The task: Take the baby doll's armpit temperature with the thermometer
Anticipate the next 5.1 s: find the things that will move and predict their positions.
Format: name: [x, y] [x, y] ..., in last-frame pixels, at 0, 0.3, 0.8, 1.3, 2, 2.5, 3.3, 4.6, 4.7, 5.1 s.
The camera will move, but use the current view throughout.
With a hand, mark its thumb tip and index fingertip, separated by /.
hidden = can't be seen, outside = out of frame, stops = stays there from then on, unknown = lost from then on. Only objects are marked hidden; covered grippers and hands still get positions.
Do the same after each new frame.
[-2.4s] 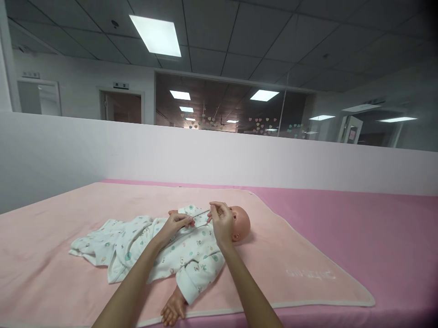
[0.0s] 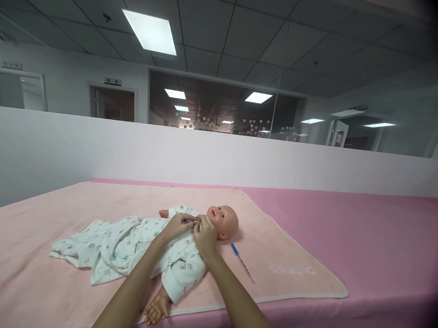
left hand: [196, 223]/[200, 224] [197, 222]/[199, 221] [195, 223]/[198, 222] [196, 222]/[197, 223] [193, 223]/[196, 222] [195, 224]/[198, 223] [179, 234]/[183, 225] [177, 230]/[182, 226] stops
right hand: [200, 224]/[195, 220] [201, 222]/[197, 216] [202, 223]/[198, 214] [201, 221]/[198, 215] [201, 222]/[195, 219] [201, 225]/[196, 217] [186, 228]/[182, 223] [185, 224]/[185, 226] stops

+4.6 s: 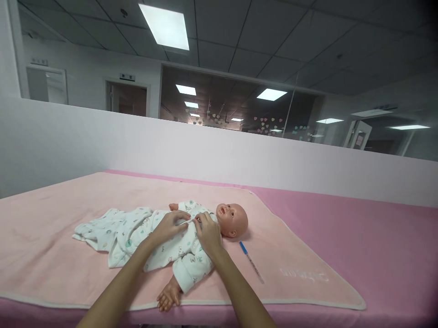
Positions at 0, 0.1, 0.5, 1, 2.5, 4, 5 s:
left hand: [188, 224]/[193, 221] [187, 224]/[193, 221] [187, 224]/[192, 223] [189, 224]/[191, 223] [177, 239]/[185, 221] [170, 228]/[173, 222] [169, 228]/[169, 227]
right hand: [196, 220]/[195, 221] [196, 220]/[195, 221] [195, 220]/[195, 221] [194, 220]/[194, 222] [193, 221]/[187, 218] [178, 222]/[178, 223] [178, 223]/[178, 224]

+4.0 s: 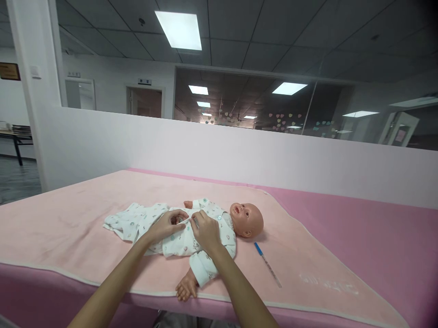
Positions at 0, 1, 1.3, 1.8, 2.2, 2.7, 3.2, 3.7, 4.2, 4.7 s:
glass thermometer with blue cap: [267, 264] [267, 264] [267, 264] [267, 264] [267, 264] [267, 264] [267, 264] [267, 264] [262, 262] [231, 214]
left hand: [186, 224]/[189, 219] [185, 224]/[185, 223] [185, 225]/[185, 224] [185, 225]/[188, 218] [185, 224]/[186, 221] [186, 224]/[189, 227] [186, 226]/[188, 225] [189, 218]/[189, 220] [219, 209]/[221, 210] [216, 210]/[219, 209]
right hand: [193, 219]/[193, 220] [193, 220]/[193, 221] [192, 221]/[193, 222] [193, 220]/[193, 221] [192, 220]/[193, 222] [193, 221]/[193, 221] [194, 221]/[193, 222] [234, 239]/[231, 233] [272, 269]/[264, 269] [235, 215]/[233, 214]

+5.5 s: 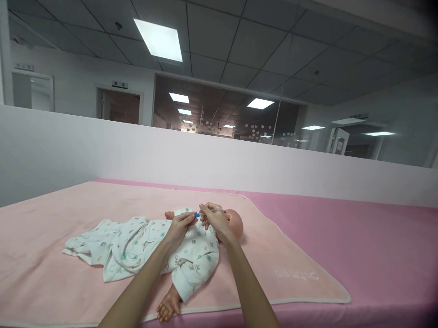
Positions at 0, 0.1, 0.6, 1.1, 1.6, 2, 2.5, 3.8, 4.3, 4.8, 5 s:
glass thermometer with blue cap: [203, 214] [203, 212] [201, 210] [198, 206] [241, 262] [244, 261] stops
left hand: [194, 215]/[197, 213] [194, 214]/[197, 213] [182, 207]/[188, 204] [195, 216]/[197, 214] [204, 227]/[205, 227] [202, 224]/[204, 223] [200, 223]/[204, 224] [202, 225]/[204, 223] [166, 206]/[171, 206] [189, 232]/[190, 231] [189, 231]/[187, 231]
right hand: [199, 205]/[199, 214] [198, 204]/[197, 213] [195, 187]/[196, 203] [190, 198]/[179, 208] [242, 262]/[234, 257] [238, 245]/[226, 235] [204, 223]/[196, 219] [206, 226]/[200, 219] [199, 227]/[196, 227] stops

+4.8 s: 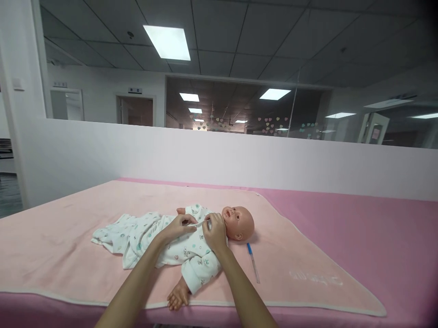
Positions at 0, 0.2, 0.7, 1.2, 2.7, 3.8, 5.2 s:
left hand: [197, 228]/[199, 227] [197, 228]/[195, 227] [196, 221]/[198, 222] [193, 226]/[196, 226] [184, 221]/[179, 234] [179, 232]/[178, 234] [178, 231]/[179, 230]

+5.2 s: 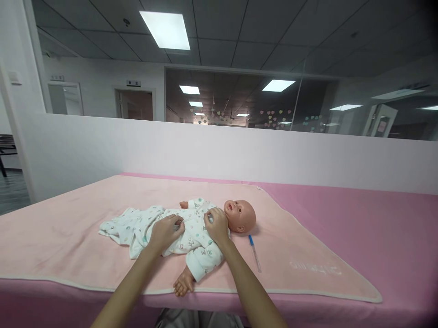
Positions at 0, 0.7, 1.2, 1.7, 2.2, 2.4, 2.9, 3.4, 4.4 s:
glass thermometer with blue cap: [255, 253] [255, 253] [255, 253] [261, 259] [220, 213] [214, 202] [210, 208] hidden hidden
left hand: [182, 223]/[183, 223] [182, 224]/[181, 224] [206, 198]/[205, 192] [212, 218]/[212, 210] [201, 203]/[203, 204] [200, 202]/[203, 203] [201, 202]/[203, 205] [203, 199]/[200, 207] [194, 210]/[194, 203]
right hand: [208, 214]/[207, 219] [208, 218]/[206, 218] [255, 264]/[260, 258] [269, 269]/[268, 268] [231, 213]/[228, 210] [222, 195]/[218, 194] [214, 205]/[211, 204] [213, 209]/[210, 211] [214, 213]/[208, 210]

